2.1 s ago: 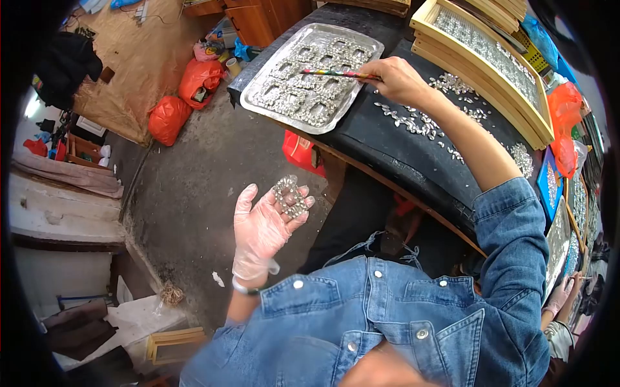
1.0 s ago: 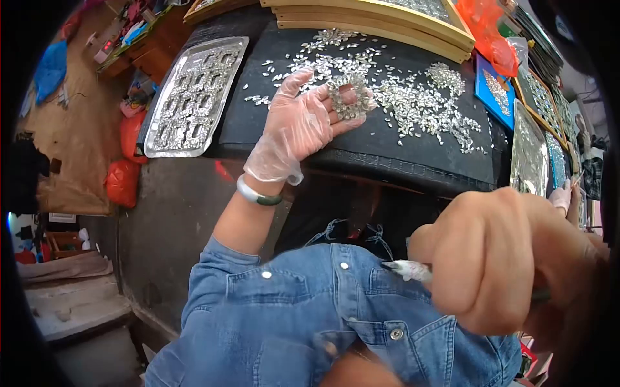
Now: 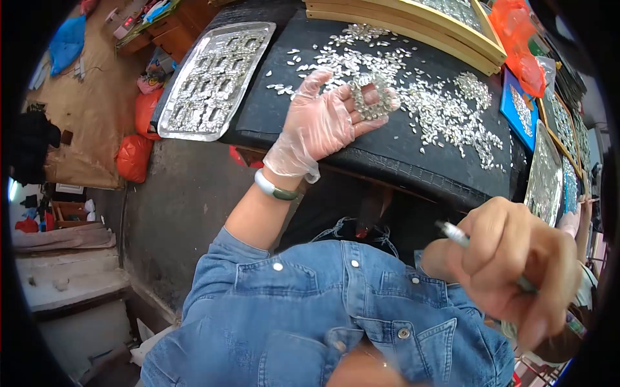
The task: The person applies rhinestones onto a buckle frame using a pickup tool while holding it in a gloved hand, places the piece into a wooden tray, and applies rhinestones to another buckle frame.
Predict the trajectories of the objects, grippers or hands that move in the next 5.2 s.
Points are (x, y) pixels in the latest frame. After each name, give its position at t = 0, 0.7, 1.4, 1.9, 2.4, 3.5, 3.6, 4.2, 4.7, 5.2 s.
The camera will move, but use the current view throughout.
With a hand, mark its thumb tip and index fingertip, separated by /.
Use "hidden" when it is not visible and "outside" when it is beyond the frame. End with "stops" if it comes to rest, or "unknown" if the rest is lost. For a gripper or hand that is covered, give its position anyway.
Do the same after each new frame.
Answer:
rhinestone buckle frame: (371, 97) (350, 76) (389, 113) (384, 109) (383, 109) (388, 105) (395, 104) (394, 100) (390, 96) (389, 94)
multicolored pickup pen: (513, 278) (515, 199) (488, 134) (485, 134) (474, 149) (490, 147) (490, 150) (487, 145) (485, 139) (482, 135)
left hand: (324, 74)/(370, 79) (301, 70)/(349, 62) (345, 77)/(391, 98) (335, 77)/(386, 99) (338, 76)/(384, 99) (345, 77)/(390, 95) (350, 75)/(394, 91) (346, 75)/(391, 86) (341, 75)/(385, 82) (338, 76)/(383, 80)
right hand: (552, 283)/(518, 284) (525, 181)/(505, 176) (448, 119)/(444, 122) (445, 119)/(442, 120) (423, 125)/(430, 125) (450, 131)/(452, 131) (447, 131)/(449, 132) (443, 124)/(444, 124) (437, 121)/(438, 126) (435, 116)/(435, 118)

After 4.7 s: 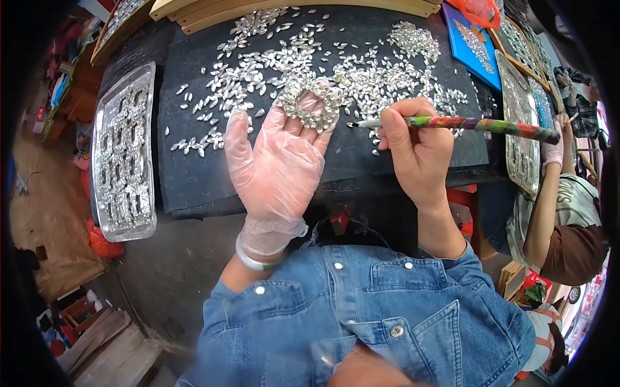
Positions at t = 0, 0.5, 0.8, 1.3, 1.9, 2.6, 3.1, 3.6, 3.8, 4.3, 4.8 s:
rhinestone buckle frame: (310, 104) (307, 103) (307, 103) (308, 103) (310, 93) (325, 102) (309, 123) (312, 131) (314, 134) (317, 143) (317, 143)
multicolored pickup pen: (453, 123) (451, 126) (448, 135) (449, 135) (457, 97) (476, 95) (456, 82) (438, 71) (436, 70) (446, 92) (448, 82)
left hand: (234, 112)/(298, 85) (232, 114)/(294, 84) (235, 115)/(295, 84) (232, 117)/(293, 87) (246, 108)/(293, 81) (253, 105)/(311, 79) (239, 117)/(302, 100) unknown
right hand: (383, 117)/(385, 122) (378, 116)/(380, 117) (363, 115)/(369, 112) (373, 114)/(377, 111) (377, 95)/(382, 101) (413, 78)/(411, 84) unknown

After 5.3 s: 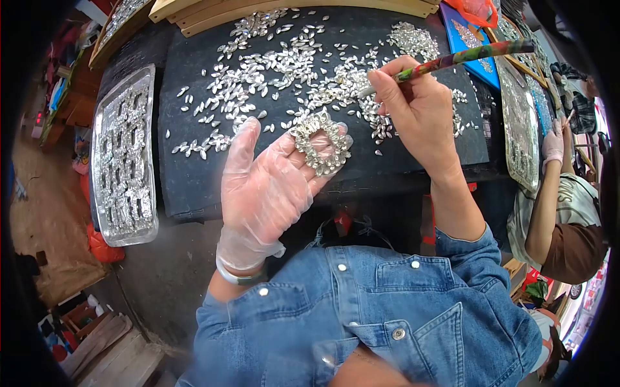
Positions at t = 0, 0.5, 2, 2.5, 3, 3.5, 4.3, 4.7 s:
multicolored pickup pen: (441, 63) (456, 126) (449, 95) (458, 125) (457, 130) (460, 120) (447, 94) (445, 111)
right hand: (373, 78)/(380, 86) (381, 124)/(387, 123) (379, 95)/(380, 101) (397, 117)/(395, 121) (388, 128)/(387, 128) (389, 112)/(387, 111) (381, 97)/(376, 100) (379, 120)/(375, 122)

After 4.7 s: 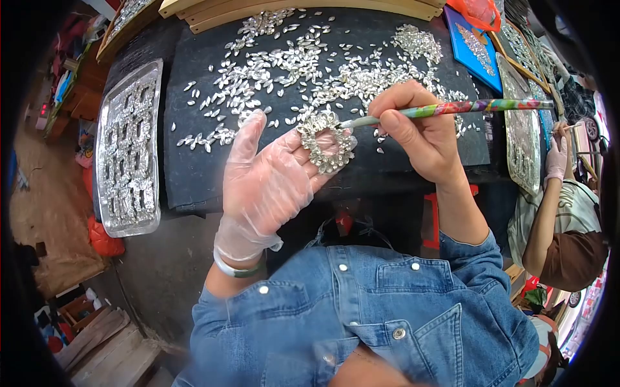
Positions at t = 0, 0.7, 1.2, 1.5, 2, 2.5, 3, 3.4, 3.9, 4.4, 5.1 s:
rhinestone buckle frame: (326, 141) (329, 143) (358, 161) stops
multicolored pickup pen: (446, 108) (487, 112) (480, 126) (476, 126) (471, 113) (474, 124) (486, 113) (480, 116) (481, 117) (471, 119) (469, 124)
left hand: (262, 117)/(327, 124) (259, 116)/(332, 124) (294, 119)/(363, 141) unknown
right hand: (381, 116)/(377, 118) (442, 104)/(435, 106) (423, 124)/(420, 125) (416, 125)/(413, 127) (420, 118)/(420, 122) (388, 134)/(402, 140) (429, 105)/(427, 111) (420, 109)/(421, 118) (426, 109)/(426, 118) (382, 130)/(394, 132) (387, 130)/(398, 133)

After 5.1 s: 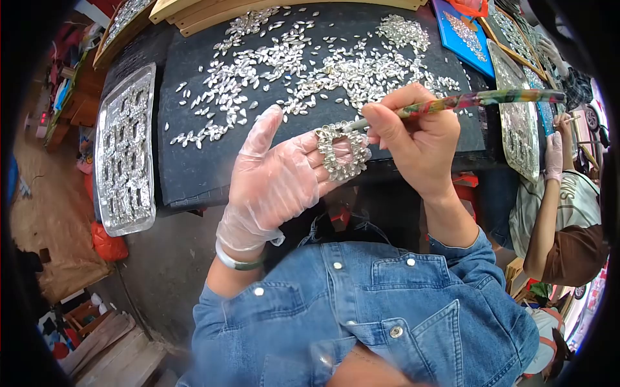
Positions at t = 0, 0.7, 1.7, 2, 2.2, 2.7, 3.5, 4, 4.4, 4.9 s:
rhinestone buckle frame: (342, 151) (343, 151) (339, 139) (339, 139) (340, 139) (340, 140) (340, 141) (353, 116) (353, 122) (353, 123)
multicolored pickup pen: (452, 103) (479, 87) (474, 87) (469, 86) (472, 85) (417, 56) (431, 50) (487, 88) (477, 84) (478, 79)
right hand: (368, 115)/(380, 116) (426, 77)/(426, 81) (421, 81)/(420, 91) (409, 84)/(413, 97) (412, 81)/(415, 94) (347, 92)/(364, 100) (359, 73)/(371, 79) (432, 77)/(431, 85) (418, 81)/(421, 89) (417, 77)/(420, 85)

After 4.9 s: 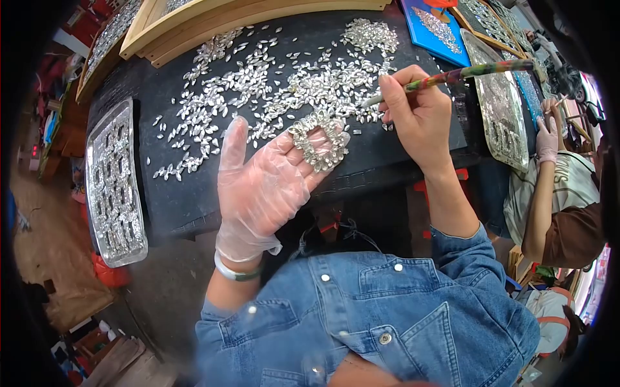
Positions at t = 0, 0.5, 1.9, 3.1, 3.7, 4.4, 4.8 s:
rhinestone buckle frame: (320, 141) (320, 141) (319, 140) (349, 160) stops
multicolored pickup pen: (448, 76) (440, 76) (470, 84) (454, 104) (450, 147) (462, 68) (443, 71)
left hand: (241, 120)/(320, 122) (240, 122)/(319, 122) (245, 121)/(324, 120) (281, 110)/(356, 138) (277, 112)/(344, 141) (284, 110)/(352, 144) (282, 111)/(352, 140)
right hand: (382, 83)/(386, 91) (383, 81)/(385, 86) (407, 76)/(404, 82) (401, 105)/(399, 106) (365, 163)/(368, 160) (406, 72)/(408, 80) (382, 85)/(385, 93)

